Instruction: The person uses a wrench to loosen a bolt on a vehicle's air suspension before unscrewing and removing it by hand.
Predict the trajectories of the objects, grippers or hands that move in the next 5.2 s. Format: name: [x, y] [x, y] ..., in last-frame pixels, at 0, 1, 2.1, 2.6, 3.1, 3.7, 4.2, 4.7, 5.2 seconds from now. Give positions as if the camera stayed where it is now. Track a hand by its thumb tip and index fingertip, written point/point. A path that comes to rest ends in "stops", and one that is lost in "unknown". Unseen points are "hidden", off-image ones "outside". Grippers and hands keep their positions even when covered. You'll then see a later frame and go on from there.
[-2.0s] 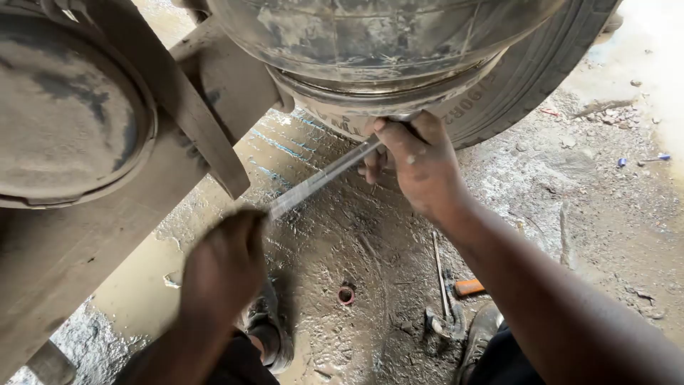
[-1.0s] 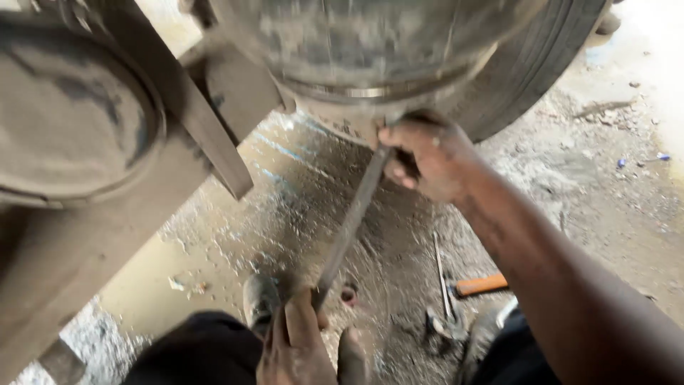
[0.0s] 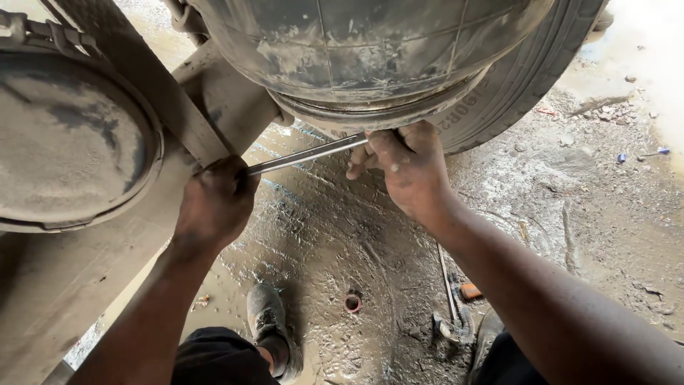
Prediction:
long steel wrench: [308, 155] [316, 177] [346, 231] [316, 175] [314, 155] [346, 225] [331, 203] [309, 153] [319, 203]
left hand: [257, 173]/[248, 180] [252, 213]/[250, 210] unknown
right hand: [371, 127]/[358, 129] [367, 138]/[358, 151] [374, 145]/[370, 154] [369, 136]/[361, 155] [372, 130]/[358, 132] [379, 143]/[374, 148] [378, 147]/[370, 153] [375, 131]/[367, 135] [373, 135]/[365, 141]

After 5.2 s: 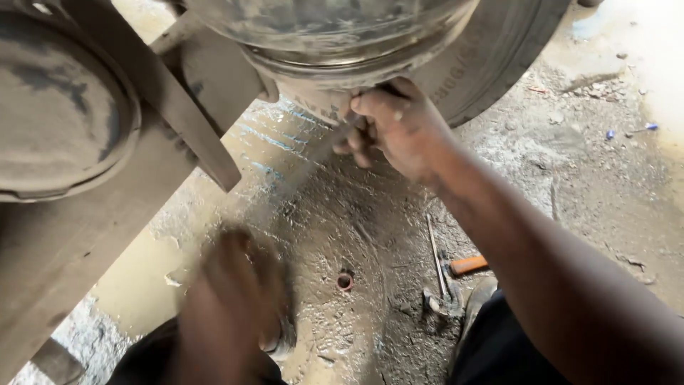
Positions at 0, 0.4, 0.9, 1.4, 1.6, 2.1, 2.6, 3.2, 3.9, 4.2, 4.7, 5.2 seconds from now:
long steel wrench: [305, 169] [321, 187] [296, 112] [301, 125] [340, 196] [310, 155] [297, 116] [338, 189] [296, 114] [298, 119] [329, 192] [320, 169]
left hand: [272, 241]/[252, 241] [281, 266]/[276, 261] [234, 131]/[231, 134] [248, 169]/[242, 171] [296, 289]/[279, 277] [253, 209]/[249, 208] [244, 132]/[238, 140] [314, 280]/[276, 262] [232, 133]/[232, 137] [250, 141]/[241, 148] [298, 299]/[276, 277] [277, 241]/[273, 239]
right hand: [356, 98]/[350, 105] [358, 119]/[351, 129] [360, 83]/[344, 91] [357, 90]/[345, 96] [364, 107]/[364, 114] [358, 101]/[352, 115] [357, 78]/[344, 83] [363, 104]/[362, 110] [354, 84]/[344, 96] [353, 82]/[339, 86] [361, 100]/[357, 106] [362, 104]/[355, 112]

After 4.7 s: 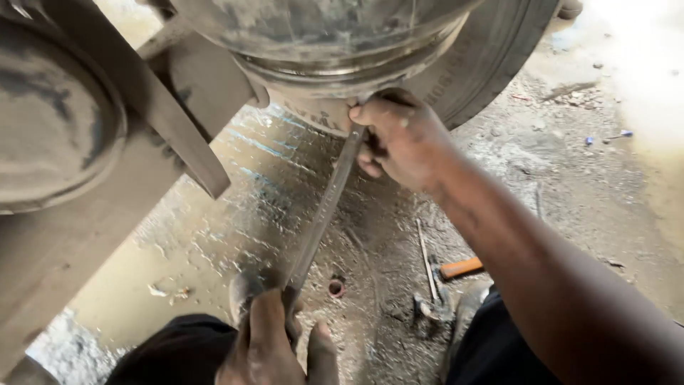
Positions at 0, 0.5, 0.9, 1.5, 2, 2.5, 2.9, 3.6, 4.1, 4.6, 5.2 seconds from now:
long steel wrench: [326, 204] [317, 180] [293, 121] [286, 128] [345, 202] [298, 145] [290, 137] [331, 204] [299, 152] [291, 131] [330, 208]
left hand: [295, 313]/[271, 291] [272, 254]/[268, 251] [236, 141]/[234, 146] [236, 145]/[223, 159] [321, 304]/[293, 271] [237, 177]/[237, 177] [240, 167]/[230, 176] [308, 304]/[281, 284] [235, 190]/[235, 195] [244, 161]/[234, 169] [300, 299]/[284, 268]
right hand: [359, 113]/[354, 119] [359, 117]/[352, 125] [352, 95]/[340, 109] [346, 96]/[335, 102] [363, 115]/[356, 111] [350, 99]/[340, 111] [349, 91]/[337, 100] [355, 119]/[353, 115] [350, 104]/[341, 120] [347, 98]/[338, 104] [352, 131]/[350, 138]

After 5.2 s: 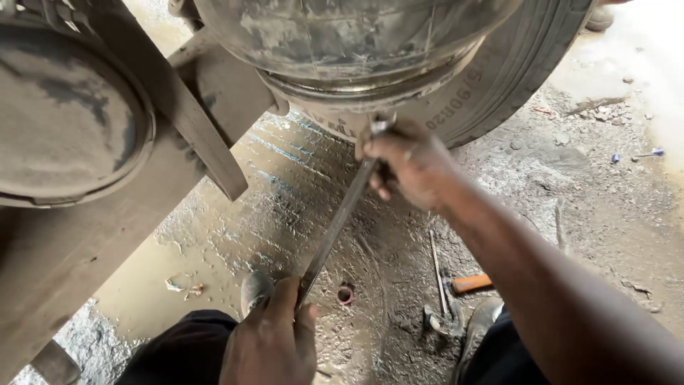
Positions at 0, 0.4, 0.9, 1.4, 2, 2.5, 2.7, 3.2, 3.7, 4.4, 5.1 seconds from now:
long steel wrench: [341, 217] [308, 145] [324, 147] [310, 153] [339, 200] [313, 139] [311, 146] [350, 213] [313, 170] [301, 142] [329, 196]
left hand: [309, 305]/[294, 273] [243, 164]/[244, 163] [275, 171]/[266, 177] [261, 201]/[249, 190] [301, 279]/[297, 267] [258, 161]/[252, 164] [262, 174]/[258, 180] [320, 329]/[312, 318] [259, 212]/[256, 211] [249, 166]/[245, 175] [282, 271]/[282, 258]
right hand: [366, 143]/[364, 149] [368, 113]/[355, 113] [368, 116]/[360, 119] [359, 114]/[351, 119] [369, 131]/[364, 138] [365, 104]/[354, 116] [363, 110]/[356, 123] [366, 130]/[365, 135] [362, 115]/[356, 132] [356, 113]/[348, 118] [364, 131]/[358, 138]

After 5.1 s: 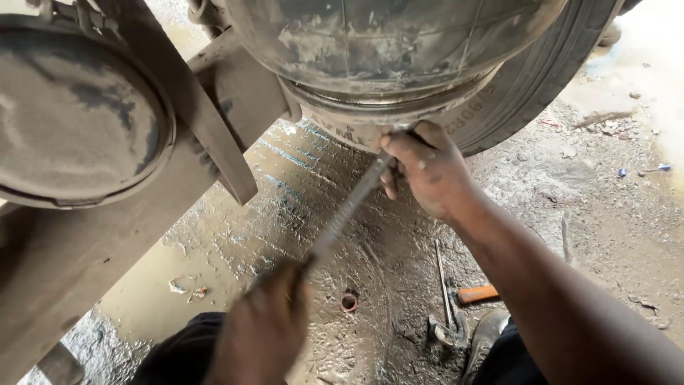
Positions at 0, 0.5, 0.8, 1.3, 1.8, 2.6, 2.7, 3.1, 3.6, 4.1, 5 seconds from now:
long steel wrench: [349, 204] [329, 150] [326, 147] [322, 144] [332, 180] [361, 230] [359, 228] [358, 231] [336, 195] [323, 154] [368, 224]
left hand: [301, 278]/[300, 265] [278, 167]/[271, 172] [283, 166]/[272, 172] [282, 159]/[267, 169] [293, 249]/[277, 244] [338, 314]/[332, 307] [339, 316]/[333, 310] [347, 318]/[340, 319] [292, 250]/[284, 262] [274, 174]/[259, 187] unknown
right hand: [387, 141]/[380, 148] [389, 118]/[375, 131] [383, 118]/[373, 129] [384, 120]/[373, 122] [380, 123]/[376, 131] [388, 143]/[382, 148] [387, 143]/[381, 147] [390, 139]/[381, 148] [383, 134]/[375, 147] [384, 118]/[371, 129] [390, 144]/[383, 150]

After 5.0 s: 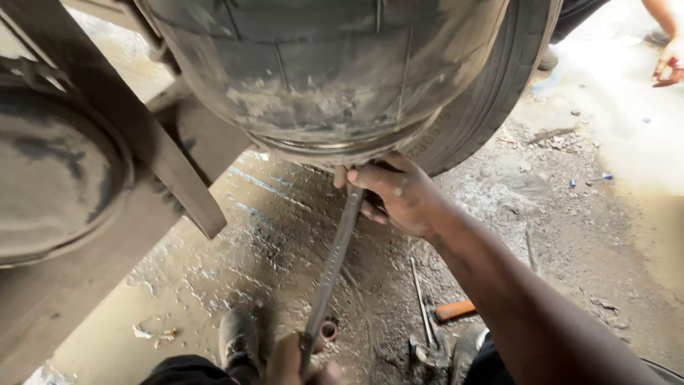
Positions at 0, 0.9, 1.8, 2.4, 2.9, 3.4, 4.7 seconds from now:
long steel wrench: [336, 257] [294, 183] [336, 262] [288, 197] [284, 189] [344, 268] [342, 254]
right hand: [352, 178]/[346, 183] [347, 159]/[338, 171] [351, 174]/[349, 179] [340, 163]/[329, 166] [343, 161]/[335, 166] [352, 178]/[347, 183] [347, 170]/[342, 175]

